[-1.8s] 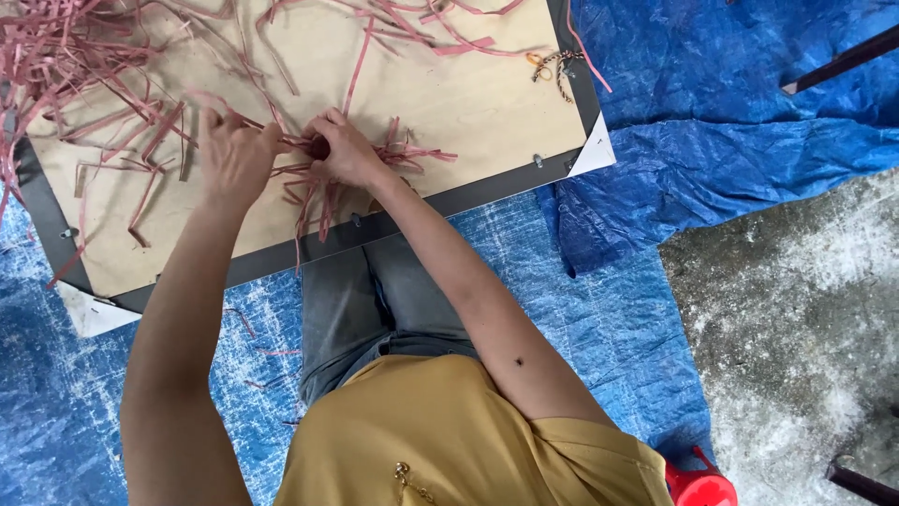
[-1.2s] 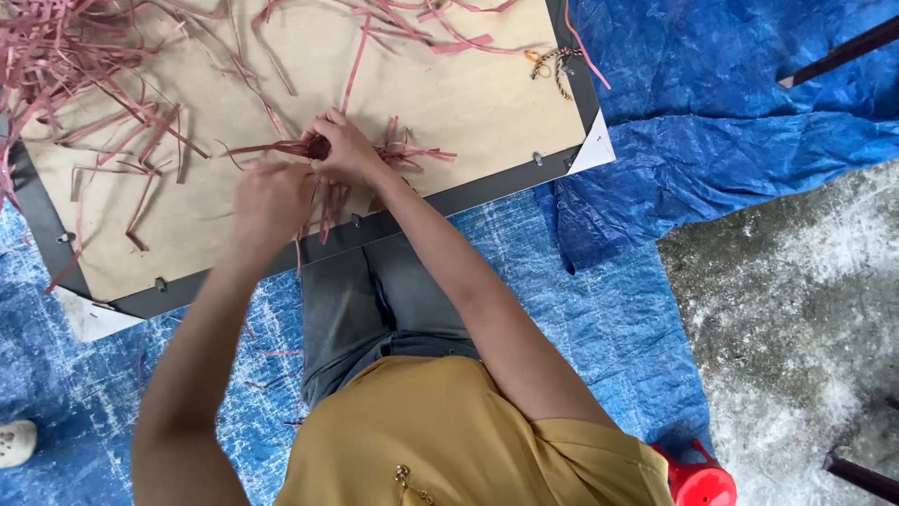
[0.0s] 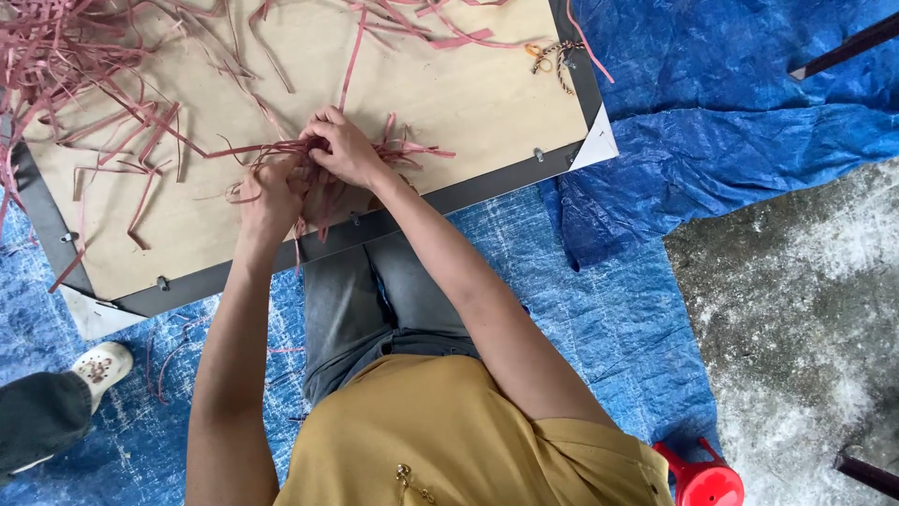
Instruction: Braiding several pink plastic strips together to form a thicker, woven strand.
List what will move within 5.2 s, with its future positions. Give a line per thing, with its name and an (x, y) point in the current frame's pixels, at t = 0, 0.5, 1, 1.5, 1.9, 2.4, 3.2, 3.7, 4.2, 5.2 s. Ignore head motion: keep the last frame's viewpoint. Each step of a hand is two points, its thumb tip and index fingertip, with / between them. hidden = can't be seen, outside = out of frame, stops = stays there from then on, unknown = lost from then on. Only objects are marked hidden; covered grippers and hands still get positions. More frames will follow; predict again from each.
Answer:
left hand: (300, 182)/(302, 171) (299, 180)/(303, 174) (292, 179)/(300, 172) (295, 175)/(296, 165) (306, 178)/(302, 153) (300, 183)/(297, 154) (314, 182)/(305, 160) (312, 186)/(300, 164) (305, 174)/(306, 164) (312, 178)/(317, 172)
right hand: (311, 154)/(303, 141) (310, 154)/(304, 140) (310, 158)/(302, 140) (299, 177)/(298, 140) (305, 173)/(296, 136) (310, 146)/(314, 139) (311, 142)/(313, 146) (304, 131)/(320, 155) (320, 136)/(311, 130) (317, 136)/(310, 139)

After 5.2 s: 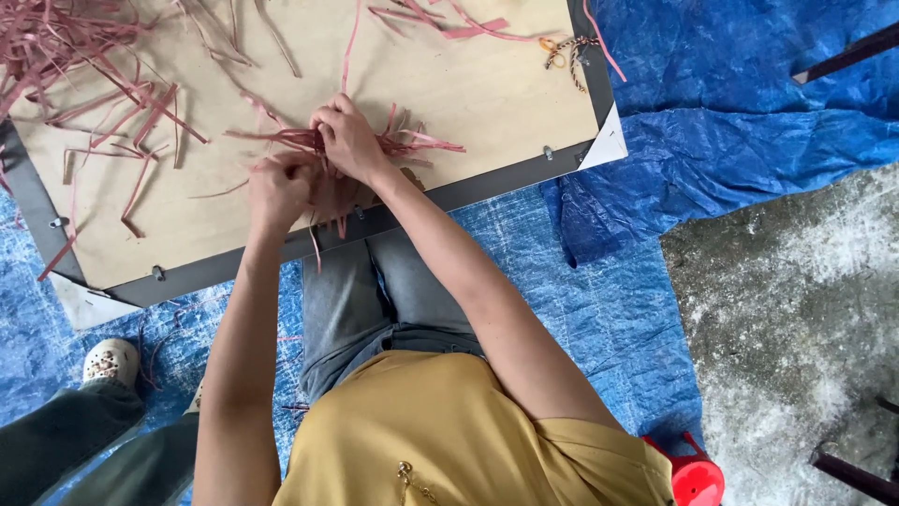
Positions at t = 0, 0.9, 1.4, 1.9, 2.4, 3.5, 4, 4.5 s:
woven bundle of pink plastic strips: (320, 148) (322, 144) (352, 142) (354, 152) (355, 155) stops
left hand: (313, 167)/(318, 161) (334, 159)/(316, 166) (337, 176)/(325, 157) (324, 171)/(332, 146) (342, 148)/(322, 132) (326, 133)/(319, 155) (333, 135)/(322, 156) (330, 149)/(322, 159)
right hand: (320, 123)/(312, 127) (318, 122)/(307, 120) (339, 88)/(326, 92) (374, 150)/(349, 128) (352, 127)/(349, 121) (353, 134)/(353, 135) (356, 155)/(346, 142) (360, 163)/(344, 141)

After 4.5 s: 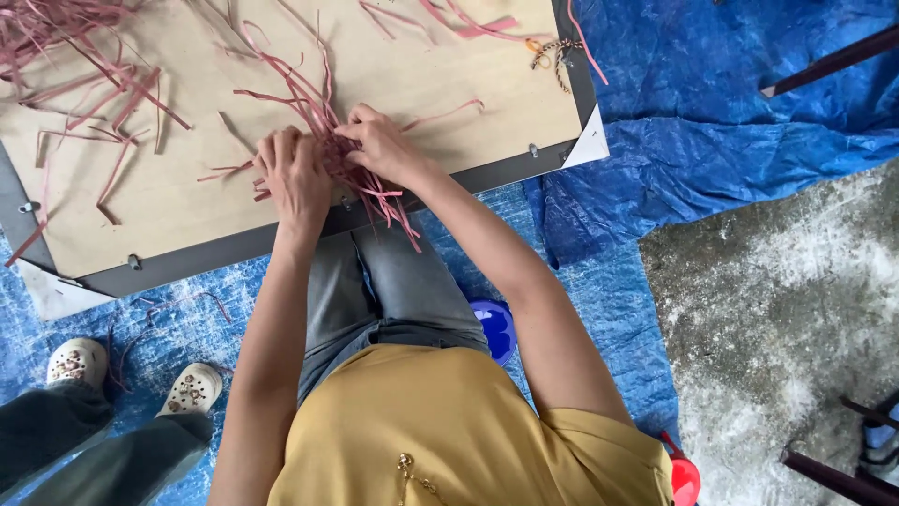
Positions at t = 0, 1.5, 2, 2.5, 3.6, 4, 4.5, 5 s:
left hand: (320, 142)/(312, 151) (339, 177)/(318, 143) (340, 178)/(318, 144) (338, 173)/(319, 140) (334, 185)/(309, 137) (326, 181)/(298, 144) (334, 187)/(338, 189) (330, 191)/(341, 195)
right hand: (349, 158)/(334, 135) (358, 180)/(343, 131) (358, 177)/(342, 134) (360, 163)/(346, 141) (356, 175)/(348, 148) (352, 170)/(352, 151) stops

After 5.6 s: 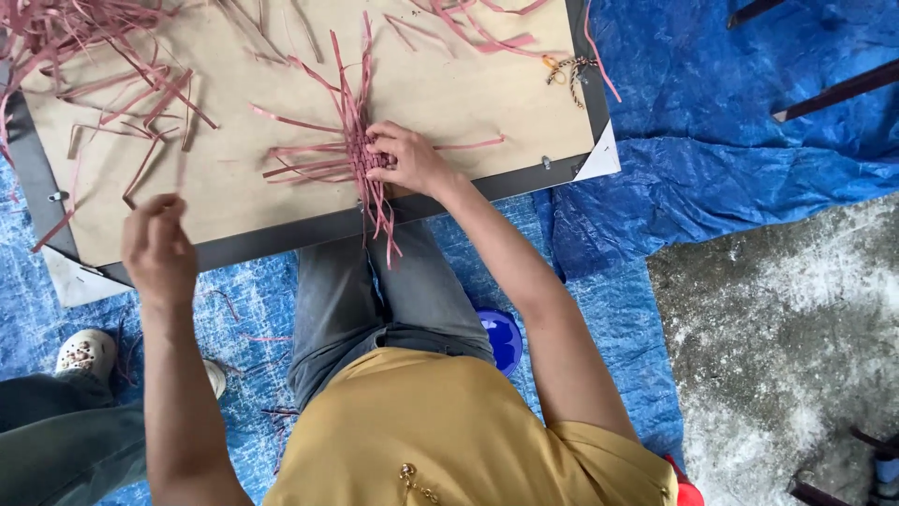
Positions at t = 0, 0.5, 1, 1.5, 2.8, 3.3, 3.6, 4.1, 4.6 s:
left hand: (168, 207)/(179, 204) (303, 166)/(308, 153) (360, 192)/(340, 138) (346, 188)/(338, 144) (362, 179)/(344, 147) (363, 179)/(343, 147) (356, 174)/(343, 142) stops
right hand: (366, 175)/(365, 152) (360, 178)/(368, 152) (379, 166)/(362, 130) (380, 163)/(357, 125) (378, 173)/(370, 144) (382, 174)/(369, 138) (379, 169)/(367, 136) (384, 160)/(370, 131) (376, 171)/(381, 168)

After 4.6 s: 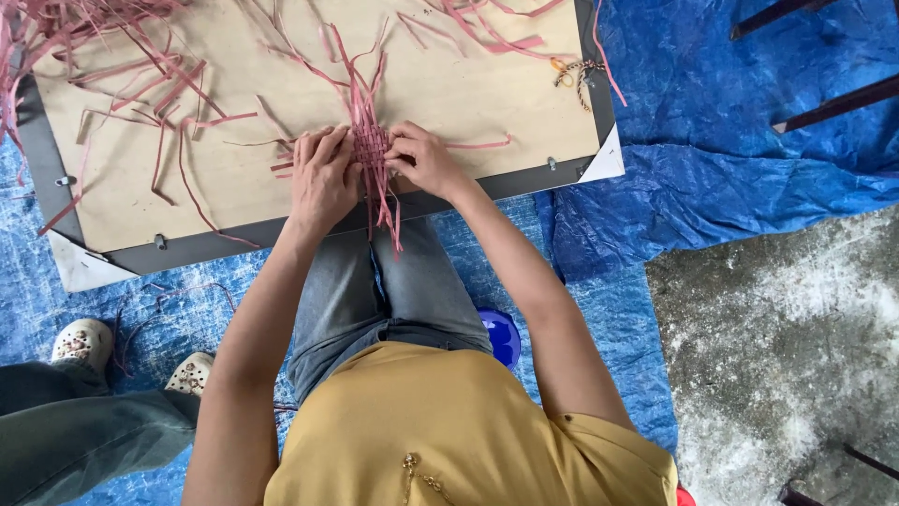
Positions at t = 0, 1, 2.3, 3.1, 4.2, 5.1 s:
right hand: (384, 164)/(389, 161) (383, 176)/(394, 168) (396, 176)/(406, 186) (394, 188)/(398, 192) (383, 178)/(385, 159) (382, 177)/(380, 177)

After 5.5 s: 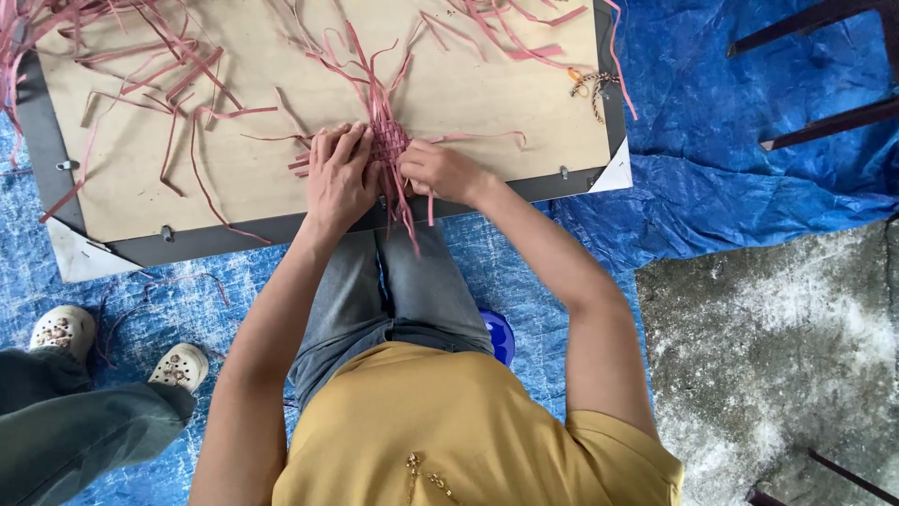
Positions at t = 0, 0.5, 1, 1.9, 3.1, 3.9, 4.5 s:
right hand: (409, 176)/(407, 177) (406, 163)/(413, 169) (407, 181)/(393, 192) (399, 179)/(396, 171) (400, 178)/(400, 175) (393, 167)/(404, 167) (409, 172)/(411, 173)

